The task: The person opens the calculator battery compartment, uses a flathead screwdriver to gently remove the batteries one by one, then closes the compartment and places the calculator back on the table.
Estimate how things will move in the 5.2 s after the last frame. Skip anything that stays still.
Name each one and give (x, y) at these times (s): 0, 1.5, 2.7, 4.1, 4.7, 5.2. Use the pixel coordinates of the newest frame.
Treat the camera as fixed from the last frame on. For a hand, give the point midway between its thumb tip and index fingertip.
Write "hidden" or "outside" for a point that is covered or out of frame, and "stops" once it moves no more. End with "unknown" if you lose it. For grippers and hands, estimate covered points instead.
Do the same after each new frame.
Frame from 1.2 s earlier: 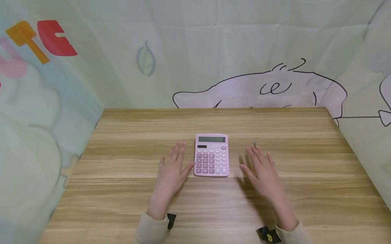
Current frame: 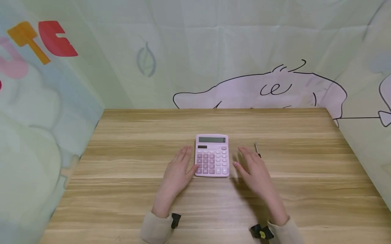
right hand: (229, 154) (220, 154) (216, 153) stops

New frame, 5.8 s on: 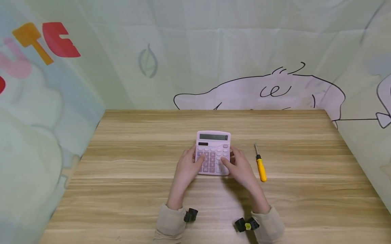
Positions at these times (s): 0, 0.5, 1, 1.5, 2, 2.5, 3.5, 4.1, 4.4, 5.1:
right hand: (217, 151) (218, 150) (218, 149) (219, 148) (220, 147) (221, 148) (220, 146) (223, 145) stops

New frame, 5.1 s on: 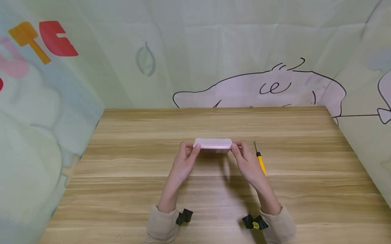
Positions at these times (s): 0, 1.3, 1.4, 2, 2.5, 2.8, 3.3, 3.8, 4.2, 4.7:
pink calculator: (213, 145) (214, 150) (214, 151) (215, 155) stops
pink battery cover: hidden hidden hidden (215, 151) (215, 156) (215, 157) stops
left hand: (190, 146) (192, 149) (192, 149) (193, 151) stops
right hand: (223, 145) (221, 144) (220, 145) (219, 150) (219, 152) (219, 154) stops

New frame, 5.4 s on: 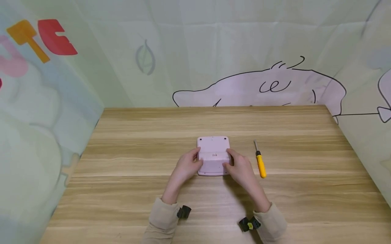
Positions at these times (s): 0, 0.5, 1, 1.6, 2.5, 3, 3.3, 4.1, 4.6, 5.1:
right hand: (218, 155) (216, 156) (209, 157) stops

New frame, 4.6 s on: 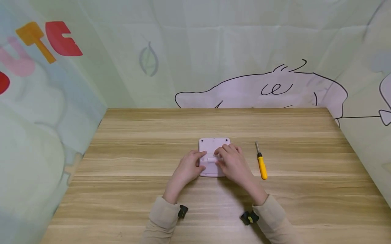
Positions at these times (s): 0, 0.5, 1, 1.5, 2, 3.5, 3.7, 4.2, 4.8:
pink battery cover: (215, 160) (215, 160) (215, 159) (215, 159) (215, 158) (221, 161) (223, 162) (227, 166) (231, 169)
right hand: (208, 158) (208, 158) (208, 158) (208, 157) (209, 157) (216, 160) (218, 161) (221, 165) (226, 168)

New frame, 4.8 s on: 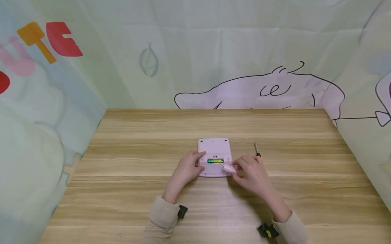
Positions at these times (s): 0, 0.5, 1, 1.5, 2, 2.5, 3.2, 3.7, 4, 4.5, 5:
pink battery cover: (230, 169) (235, 173) (238, 177) (240, 179) (242, 181) (244, 181) stops
right hand: (225, 168) (230, 172) (233, 175) (235, 177) (235, 179) (236, 179) (236, 180) (240, 173) (243, 169) (251, 161) (252, 161)

